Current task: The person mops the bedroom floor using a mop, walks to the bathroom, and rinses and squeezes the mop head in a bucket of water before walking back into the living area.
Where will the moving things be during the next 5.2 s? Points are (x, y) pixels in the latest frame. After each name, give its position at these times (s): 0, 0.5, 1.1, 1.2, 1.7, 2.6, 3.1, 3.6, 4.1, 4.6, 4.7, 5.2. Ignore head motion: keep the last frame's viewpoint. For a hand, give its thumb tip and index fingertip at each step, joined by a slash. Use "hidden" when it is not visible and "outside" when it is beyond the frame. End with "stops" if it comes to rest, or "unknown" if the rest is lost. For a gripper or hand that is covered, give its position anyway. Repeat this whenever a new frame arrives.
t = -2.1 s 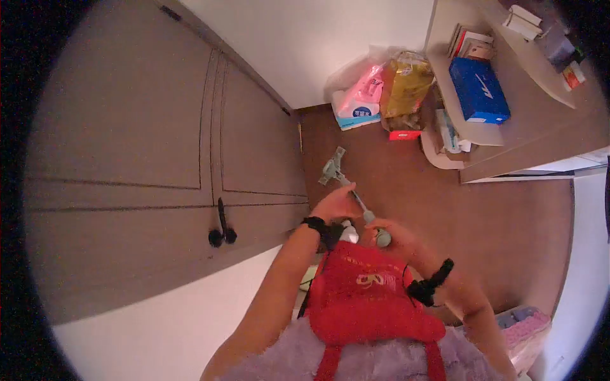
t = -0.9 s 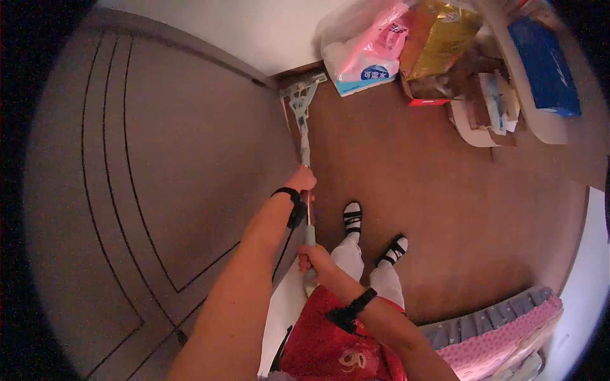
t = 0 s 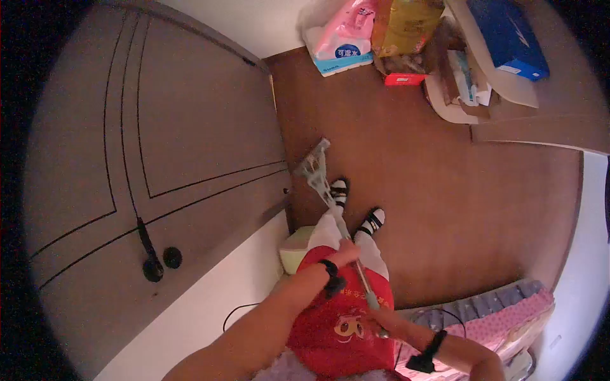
pale green sponge mop: (340, 223) (353, 201) (402, 117) (409, 118) (410, 161) (448, 188) (455, 214) (432, 285) (385, 253) (370, 229) (396, 229) (466, 238)
left hand: (353, 256)/(349, 253) (368, 222)/(364, 222) (406, 129)/(404, 132) (410, 131)/(408, 133) (401, 180)/(397, 181) (435, 196)/(430, 197) (439, 223)/(431, 226) (418, 305)/(411, 297) (386, 254)/(386, 260) (380, 224)/(383, 228) (404, 227)/(404, 230) (479, 234)/(477, 238)
right hand: (366, 317)/(371, 319) (380, 310)/(381, 314) (450, 183)/(445, 183) (458, 183)/(451, 181) (423, 245)/(426, 251) (439, 273)/(440, 276) (448, 298)/(450, 299) (432, 373)/(434, 374) (429, 322)/(426, 323) (443, 282)/(436, 281) (468, 299)/(462, 285) (530, 288)/(524, 292)

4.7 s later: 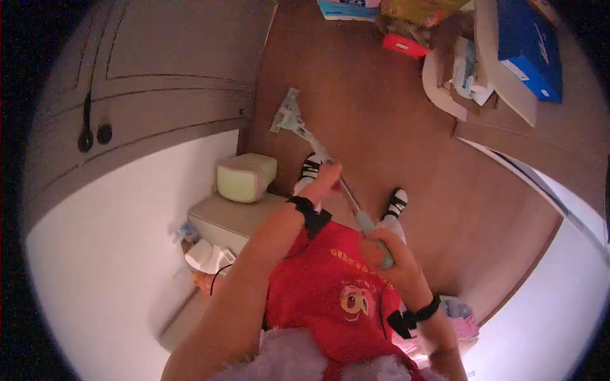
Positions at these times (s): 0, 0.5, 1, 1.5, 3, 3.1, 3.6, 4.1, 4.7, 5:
pale green sponge mop: (324, 156) (403, 206) (369, 200) (361, 192) (391, 200) (382, 206) (328, 208) (279, 216) (318, 216) (367, 214)
small light green lidded trash bin: (246, 178) (246, 178) (246, 178) (243, 178) (321, 236) stops
left hand: (341, 166)/(341, 171) (422, 212)/(418, 217) (272, 194)/(276, 191) (262, 186)/(261, 185) (350, 242)/(346, 243) (346, 243)/(342, 246) (342, 196)/(352, 194) (306, 218)/(306, 217) (352, 221)/(346, 219) (397, 221)/(395, 217)
right hand: (371, 258)/(369, 240) (455, 293)/(446, 293) (422, 289)/(420, 298) (406, 290)/(405, 301) (460, 285)/(462, 279) (452, 290)/(454, 284) (423, 293)/(426, 287) (341, 267)/(347, 269) (394, 265)/(394, 259) (445, 275)/(443, 262)

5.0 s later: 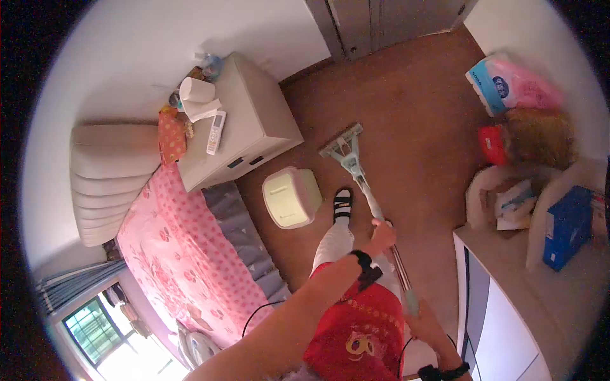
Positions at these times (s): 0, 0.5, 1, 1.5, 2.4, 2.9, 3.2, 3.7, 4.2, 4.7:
pale green sponge mop: (376, 210) (354, 155) (349, 128) (391, 238) (329, 151) (418, 186) (459, 209) (426, 245) (414, 280) (413, 321)
left hand: (383, 241)/(384, 236) (368, 175)/(355, 171) (355, 166)/(353, 162) (407, 269)/(400, 263) (349, 188)/(349, 184) (426, 216)/(425, 214) (460, 236)/(458, 234) (423, 267)/(421, 268) (408, 294)/(405, 293) (407, 330)/(405, 329)
right hand: (405, 315)/(410, 303) (378, 269)/(385, 256) (373, 221)/(369, 217) (403, 367)/(404, 355) (363, 238)/(365, 244) (488, 266)/(490, 271) (504, 297)/(501, 301) (427, 341)/(424, 343) (407, 363)/(407, 367) outside

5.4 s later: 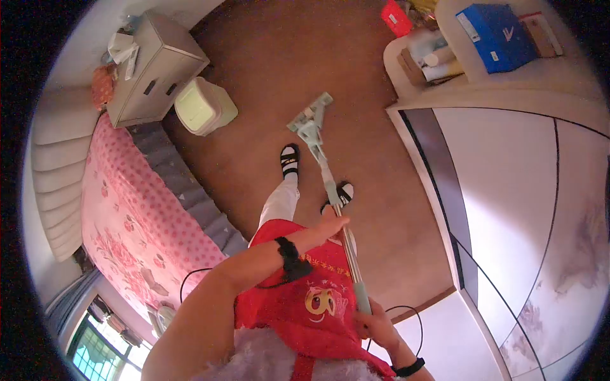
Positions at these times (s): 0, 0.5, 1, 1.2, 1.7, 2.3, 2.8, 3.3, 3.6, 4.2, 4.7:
pale green sponge mop: (333, 193) (279, 97) (279, 46) (290, 43) (311, 67) (358, 186) (354, 193) (293, 42) (277, 40) (303, 130) (336, 205)
left hand: (345, 220)/(340, 215) (300, 117)/(296, 125) (293, 66)/(292, 69) (301, 67)/(301, 68) (324, 89)/(324, 93) (363, 212)/(355, 212) (360, 221)/(351, 214) (303, 68)/(301, 71) (282, 66)/(281, 68) (317, 159)/(310, 169) (350, 222)/(343, 225)
right hand: (357, 309)/(358, 308) (300, 214)/(307, 210) (281, 125)/(287, 127) (288, 119)/(293, 122) (312, 150)/(317, 150) (354, 288)/(356, 286) (356, 302)/(359, 297) (290, 108)/(290, 120) (271, 95)/(269, 108) (324, 213)/(323, 224) (370, 287)/(369, 286)

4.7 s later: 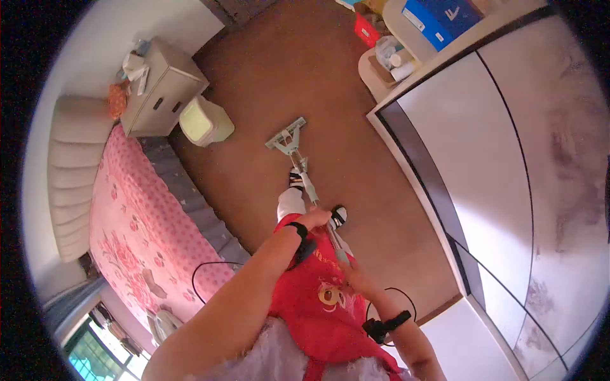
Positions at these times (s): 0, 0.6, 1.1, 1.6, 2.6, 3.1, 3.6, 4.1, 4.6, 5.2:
pale green sponge mop: (312, 194) (357, 153) (318, 157) (327, 170) (361, 216) (366, 221) (375, 237) (387, 238) (392, 270) (277, 230)
left hand: (330, 215)/(325, 220) (389, 163)/(391, 171) (336, 172)/(333, 177) (345, 187)/(342, 195) (381, 238)/(381, 242) (387, 243)/(386, 248) (398, 257)/(396, 263) (411, 257)/(411, 260) (432, 277)/(435, 280) (340, 205)/(339, 198)
right hand: (340, 264)/(343, 268) (434, 195)/(432, 197) (368, 225)/(369, 218) (371, 237)/(372, 239) (400, 281)/(395, 285) (403, 283)/(400, 291) (411, 300)/(409, 308) (430, 307)/(431, 316) (442, 363)/(454, 367) outside

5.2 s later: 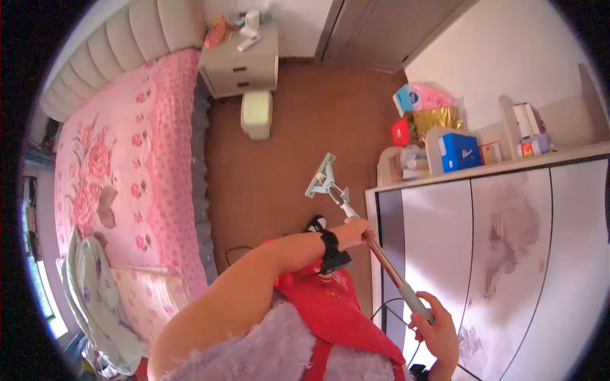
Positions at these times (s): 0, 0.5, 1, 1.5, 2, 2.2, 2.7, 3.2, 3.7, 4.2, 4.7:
pale green sponge mop: (353, 215) (354, 97) (336, 26) (328, 6) (335, 10) (342, 10) (349, 17) (373, 13) (398, 1) outside outside
gray door with black handle: (386, 29) (386, 29) (386, 29) outside outside outside (440, 16) (460, 49) (461, 70) (463, 59) (463, 59)
left hand: (369, 227)/(367, 224) (359, 102)/(359, 97) (341, 24)/(343, 26) (331, 6)/(333, 4) (339, 12)/(338, 10) (346, 10)/(346, 10) (351, 16)/(350, 18) (376, 12)/(375, 12) (399, 1)/(398, 1) outside outside
right hand: (414, 316)/(420, 299) (451, 115)/(442, 114) outside/(381, 0) outside outside outside (421, 34)/(426, 33) (430, 70)/(428, 74) (437, 86)/(440, 94) (410, 49)/(410, 57) (415, 32)/(415, 38)

